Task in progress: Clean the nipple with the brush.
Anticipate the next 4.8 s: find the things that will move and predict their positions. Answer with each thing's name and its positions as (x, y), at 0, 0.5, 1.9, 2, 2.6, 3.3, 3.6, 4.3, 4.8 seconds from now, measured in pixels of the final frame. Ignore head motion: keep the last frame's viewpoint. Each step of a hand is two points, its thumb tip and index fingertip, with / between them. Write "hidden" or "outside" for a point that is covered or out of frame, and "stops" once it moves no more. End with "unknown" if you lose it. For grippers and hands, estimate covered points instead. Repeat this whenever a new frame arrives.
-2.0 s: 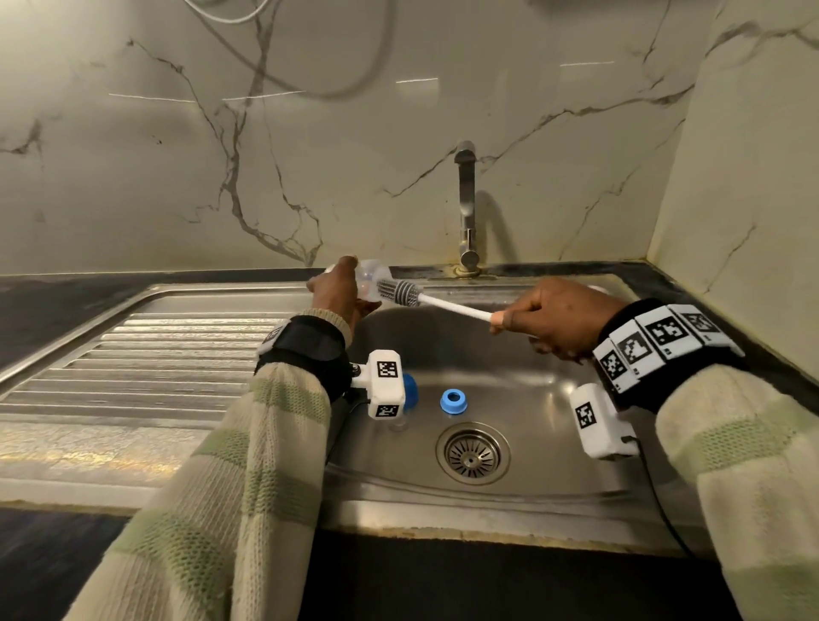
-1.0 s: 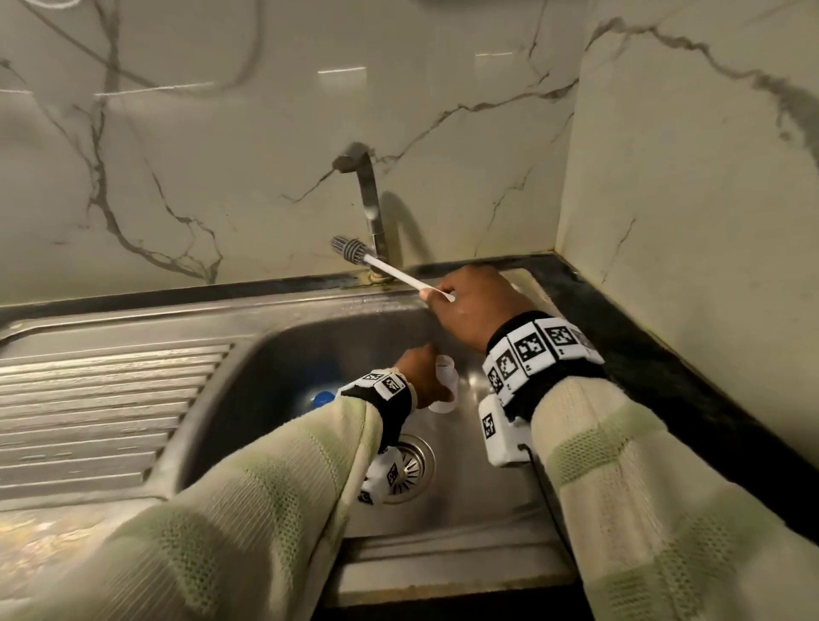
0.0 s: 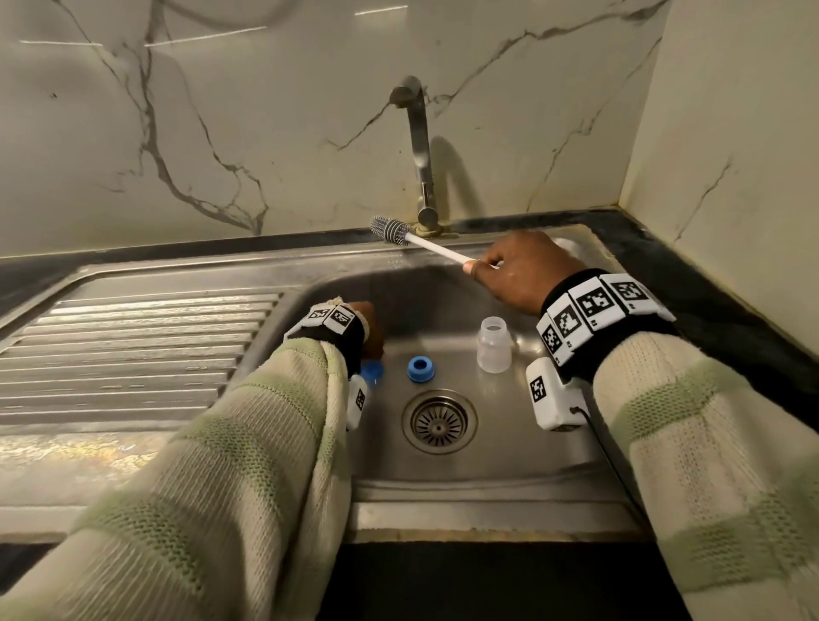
bottle brush with grey head and white stem: (443, 251) (438, 262) (422, 280) (426, 280) (434, 267) (444, 269) (428, 260) (433, 265) (424, 262)
clear bottle nipple: hidden hidden (336, 264) (341, 268) (349, 257) (358, 253) (348, 256) stops
left hand: (385, 361)/(370, 356) (366, 380)/(354, 370) (332, 256)/(335, 254) (338, 262)/(340, 265) (344, 240)/(350, 258) (352, 237)/(359, 251) (344, 234)/(349, 252) stops
right hand: (465, 262)/(485, 283) (462, 271)/(482, 291) (454, 290)/(474, 303) (460, 292)/(471, 298) (471, 271)/(477, 289) (477, 264)/(490, 297) (456, 267)/(468, 278) (464, 282)/(462, 282) (464, 268)/(467, 286)

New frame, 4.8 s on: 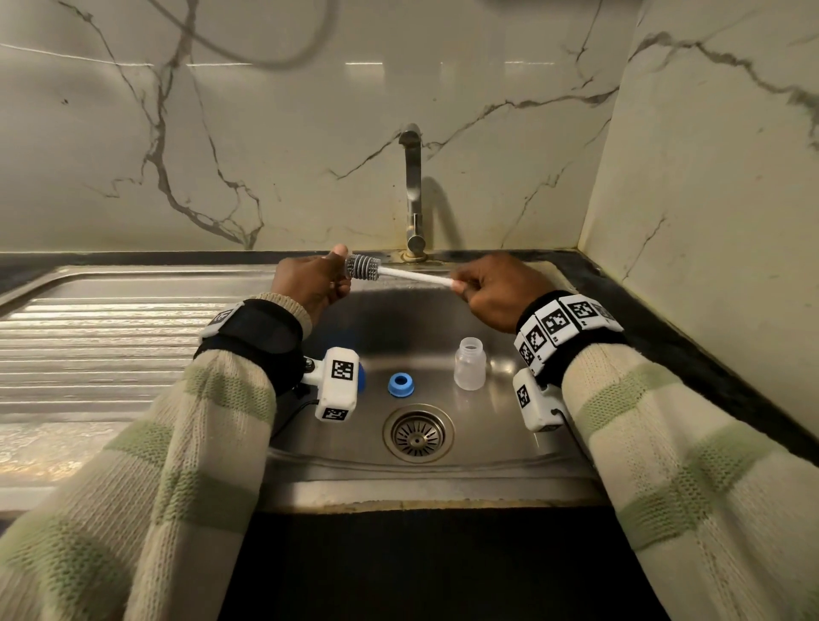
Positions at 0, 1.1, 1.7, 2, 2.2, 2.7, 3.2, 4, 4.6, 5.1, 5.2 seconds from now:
bottle brush with grey head and white stem: (420, 277) (420, 263) (427, 273) (422, 266) (422, 281) (431, 262) (412, 275) (419, 275) (419, 277) (412, 270) (412, 272)
clear bottle nipple: (346, 265) (342, 263) (347, 269) (344, 263) (352, 260) (329, 261) (325, 251) (333, 254) (335, 255) (349, 257) (344, 256)
left hand: (344, 247)/(346, 262) (342, 252)/(342, 262) (349, 244)/(350, 256) (347, 242)/(347, 252) (347, 240)/(351, 244) (315, 239)/(327, 255) (326, 264)/(342, 254) (328, 259)/(337, 252) (327, 263)/(334, 254) (334, 264)/(348, 257) (334, 263)/(349, 256)
right hand: (454, 284)/(457, 300) (461, 274)/(450, 265) (457, 277)/(457, 279) (456, 269)/(458, 279) (455, 282)/(454, 315) (456, 275)/(456, 285) (439, 284)/(430, 295) (444, 287)/(437, 301) (445, 290)/(439, 305) (438, 286)/(430, 301) (441, 284)/(434, 299)

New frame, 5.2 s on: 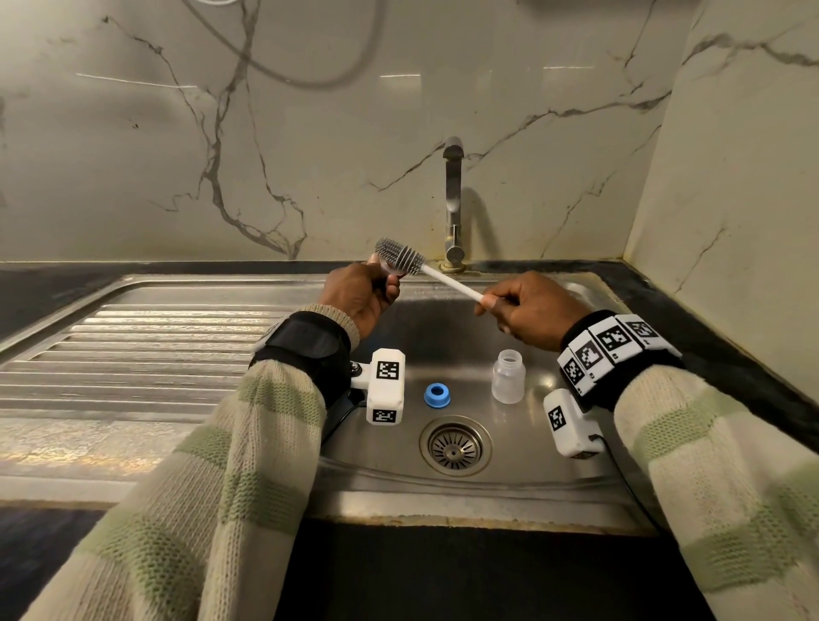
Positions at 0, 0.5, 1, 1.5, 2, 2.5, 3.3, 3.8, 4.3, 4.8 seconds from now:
left hand: (376, 274)/(390, 268) (374, 275)/(381, 271) (399, 275)/(386, 268) (391, 272)/(393, 264) (386, 268)/(384, 255) (382, 270)/(383, 263) stops
right hand: (483, 297)/(476, 312) (485, 305)/(481, 321) (496, 295)/(494, 310) (493, 297)/(490, 312) (484, 288)/(478, 301) (481, 296)/(476, 308) (479, 298)/(473, 309) stops

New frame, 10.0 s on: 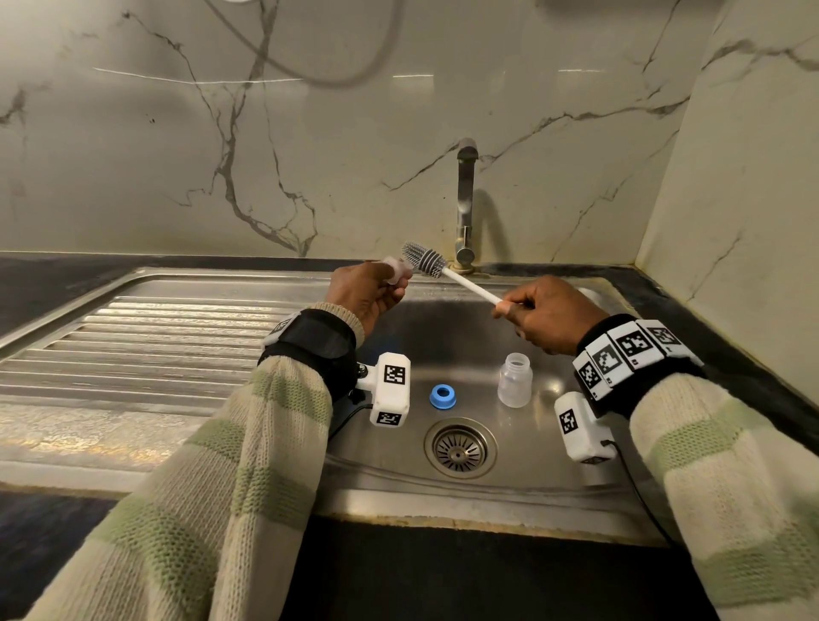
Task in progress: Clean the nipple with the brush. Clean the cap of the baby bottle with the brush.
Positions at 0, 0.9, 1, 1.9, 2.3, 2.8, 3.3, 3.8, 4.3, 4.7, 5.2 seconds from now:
bottle brush with grey head and white stem: (473, 287) (493, 279) (505, 276) (480, 291) (479, 299) (480, 297) (481, 292) (462, 300) (445, 303) (465, 308) (470, 315)
clear bottle nipple: (397, 269) (386, 272) (387, 281) hidden hidden (486, 393) stops
blue screw ring cap: (443, 396) (443, 396) (443, 396) (443, 396) (442, 369) (440, 332) (439, 296) (390, 279) (380, 287) (392, 291) (398, 299)
left hand: (391, 277)/(399, 270) (378, 288)/(389, 263) (376, 295)/(395, 273) (478, 381)/(476, 369) (488, 391)/(488, 373) (461, 412)/(444, 398) (452, 304)/(444, 300) (375, 264)/(390, 275) (366, 270)/(394, 285) (379, 274)/(397, 287) (384, 276)/(409, 294)
right hand: (494, 307)/(488, 318) (512, 299)/(507, 311) (528, 293)/(523, 308) (504, 306)/(510, 321) (500, 313)/(506, 329) (502, 313)/(506, 327) (502, 309)/(512, 329) (487, 312)/(490, 326) (473, 314)/(461, 315) (490, 317)/(486, 325) (498, 322)/(489, 318)

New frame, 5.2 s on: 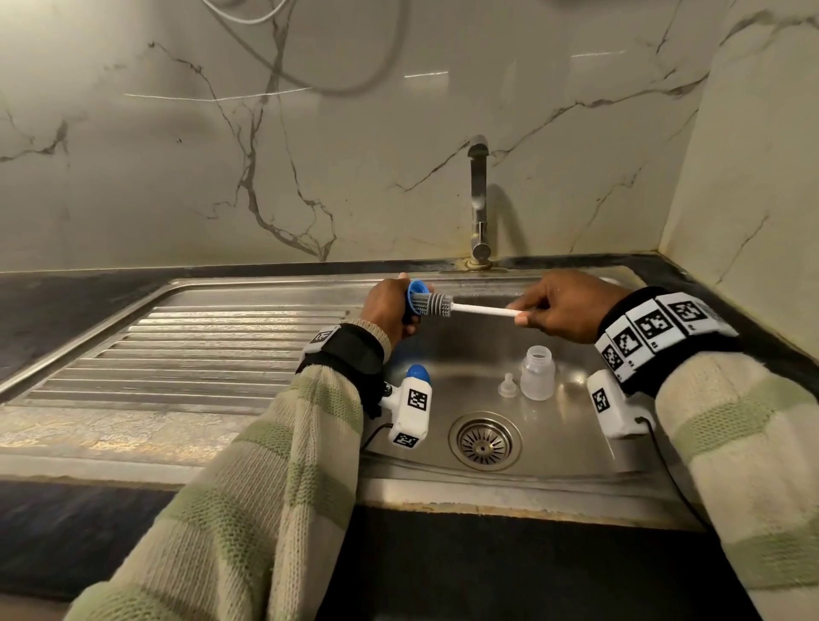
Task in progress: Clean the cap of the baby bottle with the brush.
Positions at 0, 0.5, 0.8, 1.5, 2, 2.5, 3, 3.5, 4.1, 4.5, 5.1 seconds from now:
bottle brush with grey head and white stem: (486, 310) (473, 299) (474, 301) (472, 300) (485, 306) (481, 310) (477, 315) (460, 299) (471, 309) (469, 296) (478, 299)
blue screw ring cap: (416, 297) (409, 296) (408, 296) (405, 292) (415, 288) (413, 289) (414, 295) (393, 285) (409, 291) (408, 275) (417, 294)
left hand: (401, 276)/(426, 292) (394, 283)/(415, 296) (393, 281)/(414, 295) (386, 274)/(412, 290) (400, 272)/(420, 274) (398, 274)/(423, 286) (400, 281)/(414, 297) (381, 281)/(401, 284) (393, 274)/(414, 285) (394, 267)/(418, 269) (406, 276)/(422, 289)
right hand: (515, 316)/(506, 311) (500, 306)/(489, 299) (500, 309)/(490, 303) (496, 310)/(485, 303) (511, 307)/(505, 314) (508, 313)/(497, 312) (504, 320)/(492, 319) (490, 307)/(479, 309) (501, 310)/(494, 317) (497, 304)/(492, 316) (507, 305)/(511, 315)

